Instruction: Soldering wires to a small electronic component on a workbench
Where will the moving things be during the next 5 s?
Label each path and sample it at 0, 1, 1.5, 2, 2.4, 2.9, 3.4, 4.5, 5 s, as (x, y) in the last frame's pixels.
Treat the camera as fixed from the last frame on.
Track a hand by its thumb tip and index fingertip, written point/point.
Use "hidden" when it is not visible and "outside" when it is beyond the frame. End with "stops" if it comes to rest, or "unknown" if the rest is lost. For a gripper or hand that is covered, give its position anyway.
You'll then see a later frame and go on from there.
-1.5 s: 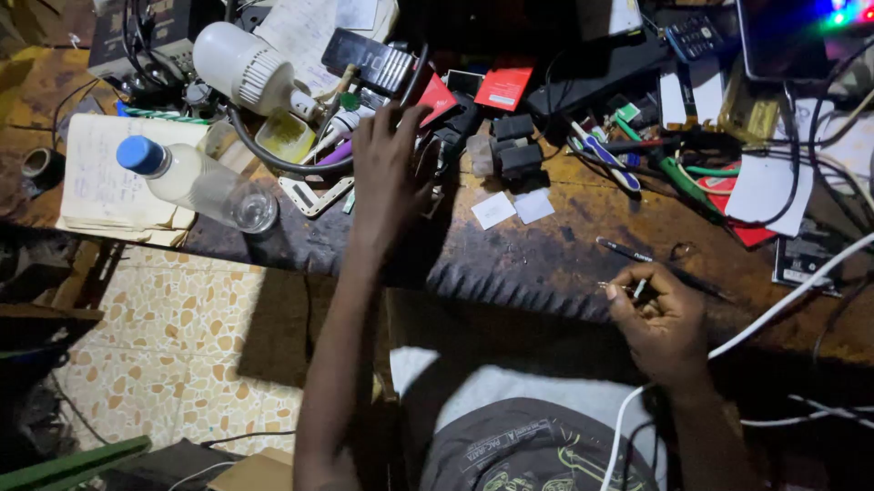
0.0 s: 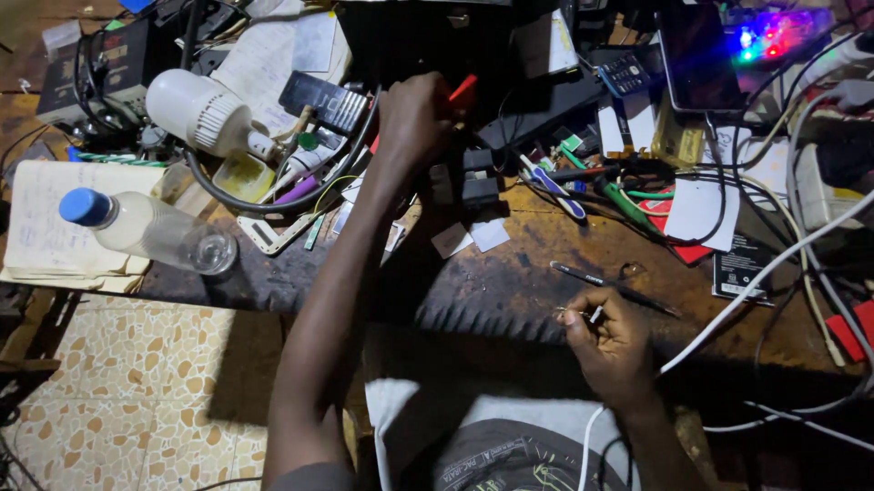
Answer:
red phone battery: (462, 90) (477, 300) (478, 303) (477, 302) (476, 303) (472, 303) (468, 304) (458, 303) (454, 301)
small LED board with wires: (591, 315) (542, 302) (544, 307) (547, 308) (548, 308) (548, 309) (549, 308) (541, 311) (536, 311)
left hand: (452, 120)/(440, 94) (487, 296)/(484, 287) (498, 304)/(484, 286) (501, 307)/(485, 285) (502, 310)/(483, 288) (500, 311)/(479, 286) (499, 311)/(478, 286) (495, 309)/(472, 288) (492, 309)/(467, 288)
right hand: (571, 316)/(573, 312) (523, 313)/(521, 317) (520, 318)/(518, 325) (521, 318)/(522, 329) (520, 317)/(525, 330) (521, 318)/(526, 333) (521, 320)/(525, 333) (515, 323)/(517, 331) (511, 320)/(514, 329)

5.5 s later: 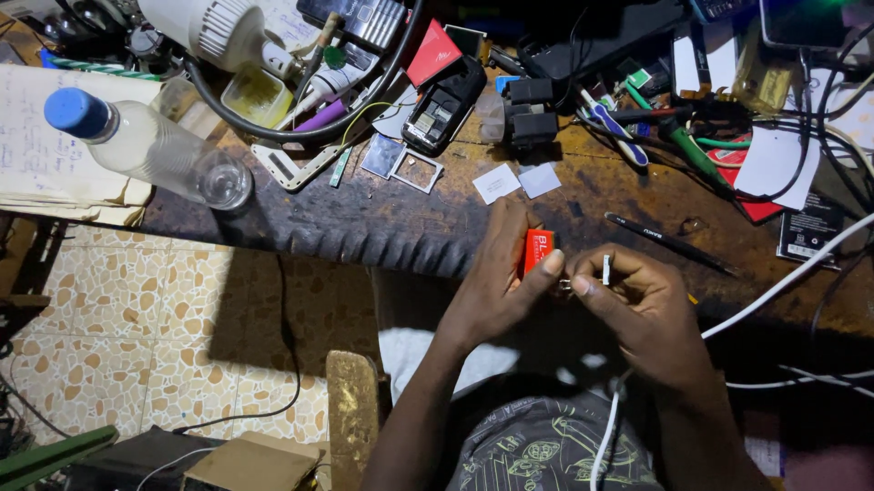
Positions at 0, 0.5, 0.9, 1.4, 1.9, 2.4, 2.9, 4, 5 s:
small LED board with wires: (605, 271) (606, 271) (608, 272) (607, 272) (605, 272) (605, 271) (601, 273) (608, 255) (609, 251)
right hand: (575, 282)/(575, 293) (573, 279)/(570, 290) (576, 283)/(577, 294) (572, 286)/(571, 294) (573, 286)/(579, 276) (565, 284)/(588, 270) (577, 295)/(581, 254) (588, 273)/(588, 271) (586, 274)/(588, 275)

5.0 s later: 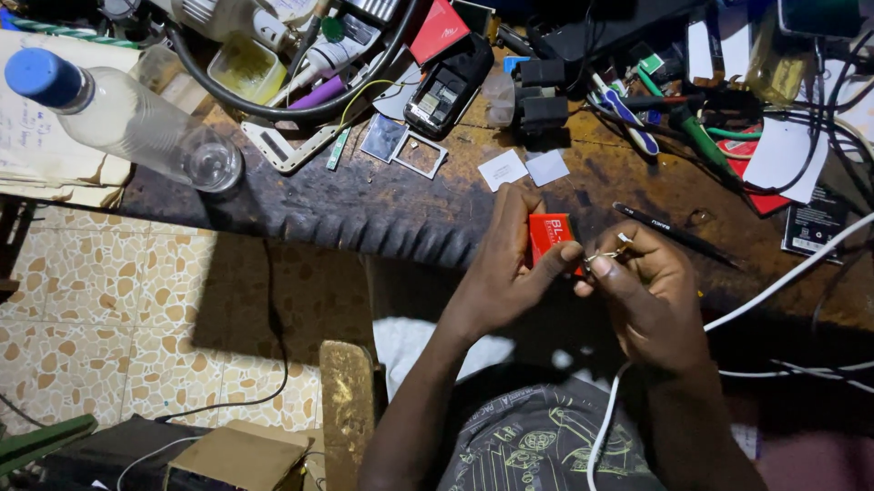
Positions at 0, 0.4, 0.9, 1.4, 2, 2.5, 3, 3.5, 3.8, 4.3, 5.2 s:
red phone battery: (552, 240) (553, 241) (552, 240) (553, 238) (552, 237) (552, 238) (552, 240) (533, 233) (534, 233) (538, 232) (543, 235)
small LED board with wires: (621, 243) (624, 242) (628, 242) (632, 242) (640, 258) (638, 261) (632, 262) (609, 261) (608, 260) (597, 248) (616, 240)
left hand: (577, 249)/(545, 225) (580, 248)/(545, 224) (580, 249)/(543, 223) (581, 246)/(543, 222) (580, 246)/(544, 220) (580, 248)/(544, 221) (586, 261)/(549, 224) (558, 237)/(534, 223) (559, 237)/(534, 224) (555, 230)/(537, 224) (565, 245)/(544, 218)
right hand: (598, 267)/(598, 268) (599, 263)/(602, 269) (601, 261)/(605, 265) (603, 254)/(605, 261) (597, 251)/(603, 255) (604, 258)/(610, 263) (594, 262)/(601, 266) (590, 267)/(581, 254) (578, 278)/(585, 258) (588, 259)/(589, 251) (589, 252)/(596, 249)

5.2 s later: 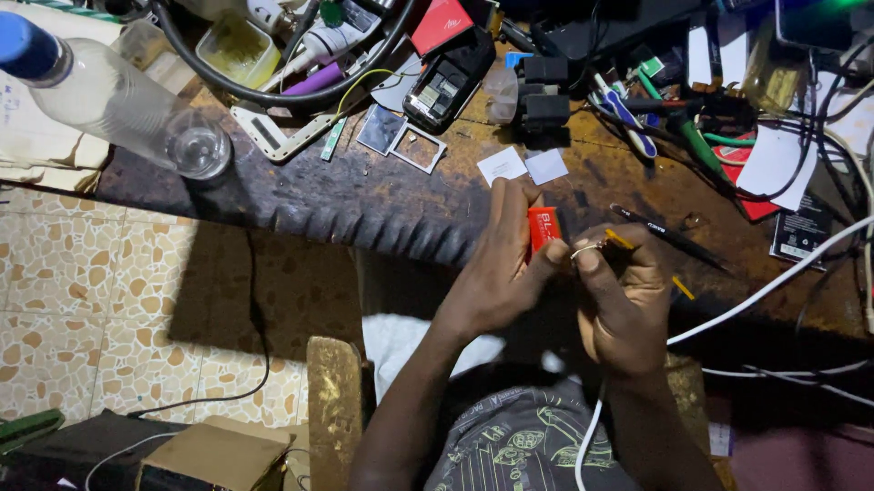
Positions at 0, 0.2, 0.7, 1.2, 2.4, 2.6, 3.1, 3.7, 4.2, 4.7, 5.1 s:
small LED board with wires: (615, 240) (614, 241) (607, 244) (602, 258) (606, 257) (607, 256) (608, 251) (608, 253) (615, 251) (611, 259) (626, 228)
left hand: (569, 242)/(544, 215) (574, 252)/(543, 219) (566, 247)/(531, 218) (558, 238)/(531, 224) (567, 236)/(534, 227) (569, 237)/(532, 226) (570, 247)/(529, 225) (572, 245)/(528, 225) (569, 246)/(531, 225) (554, 224)/(538, 226) (558, 230)/(533, 216)
right hand: (587, 251)/(594, 248) (584, 252)/(592, 249) (585, 257)/(582, 253) (581, 258)/(584, 258) (592, 262)/(599, 258) (598, 258)/(601, 258) (582, 249)/(596, 250) (584, 245)/(595, 250) (597, 244)/(600, 233) (585, 260)/(591, 248) (601, 242)/(615, 253)

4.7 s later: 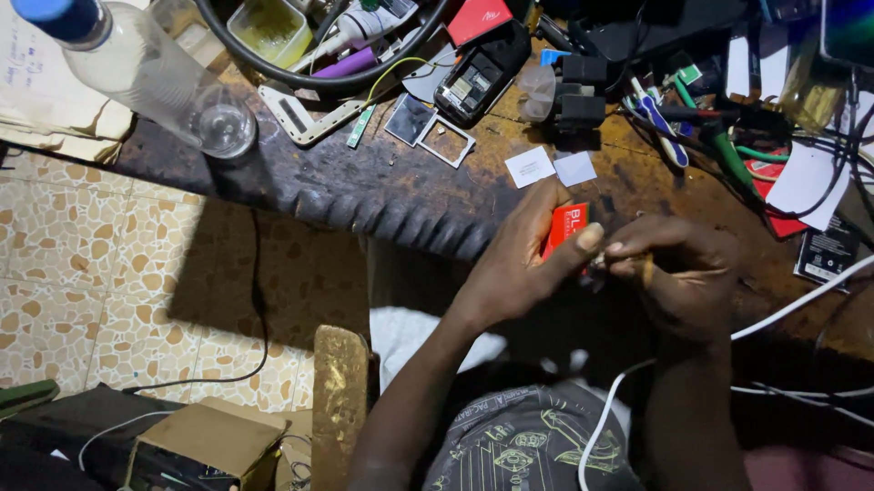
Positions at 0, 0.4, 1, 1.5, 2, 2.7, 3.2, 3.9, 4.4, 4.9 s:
red phone battery: (567, 230) (570, 233) (579, 236) (583, 237) (581, 238) (573, 238) (565, 233) (560, 230) (560, 238) (556, 257)
small LED board with wires: (643, 269) (660, 239) (655, 230) (652, 229) (646, 230) (641, 236) (640, 237) (636, 229) (639, 240) (620, 258)
left hand: (593, 230)/(570, 231) (595, 236)/(566, 220) (612, 247)/(570, 221) (619, 246)/(579, 217) (621, 248)/(579, 216) (620, 245)/(572, 215) (604, 242)/(560, 224) (596, 234)/(557, 221) (600, 248)/(548, 230) (612, 273)/(546, 254)
right hand: (616, 268)/(622, 256) (633, 251)/(645, 263) (628, 244)/(634, 256) (630, 241)/(634, 259) (622, 243)/(627, 258) (616, 252)/(616, 266) (616, 248)/(611, 259) (603, 244)/(598, 257) (599, 253)/(610, 266) (598, 275)/(594, 292)

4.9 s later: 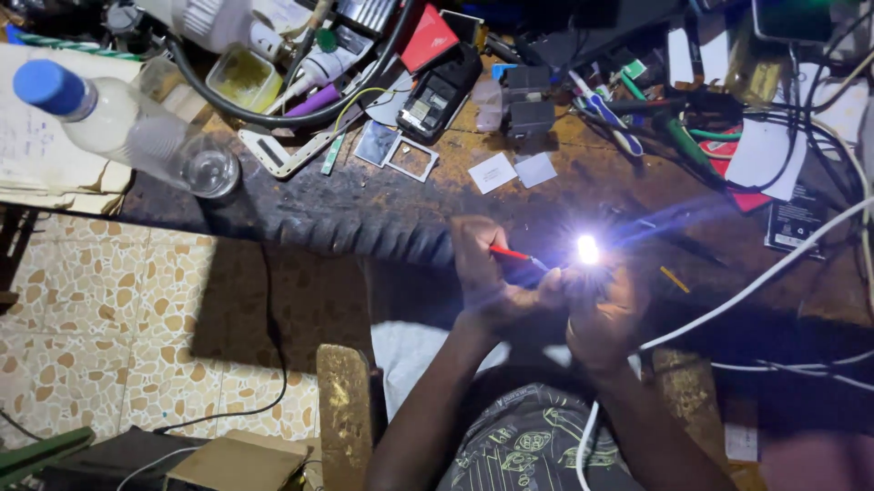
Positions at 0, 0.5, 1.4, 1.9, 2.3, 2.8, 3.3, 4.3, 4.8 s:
red phone battery: (515, 255) (526, 262) (553, 265) stops
small LED board with wires: (587, 250) (590, 243) (597, 237) stops
left hand: (566, 263)/(508, 253) (529, 253)/(510, 266) (557, 270)/(524, 253) (552, 283)/(523, 253) (561, 286)/(526, 256) (552, 300)/(530, 254) (553, 297)/(527, 255) (551, 296)/(528, 253) (553, 280)/(529, 253)
right hand: (568, 268)/(567, 286) (581, 261)/(564, 285) (597, 257)/(592, 264) (593, 254)/(577, 278) (593, 253)/(580, 273) (594, 257)/(577, 270) (588, 256)/(572, 274) (595, 257)/(575, 287) (596, 261)/(579, 289)

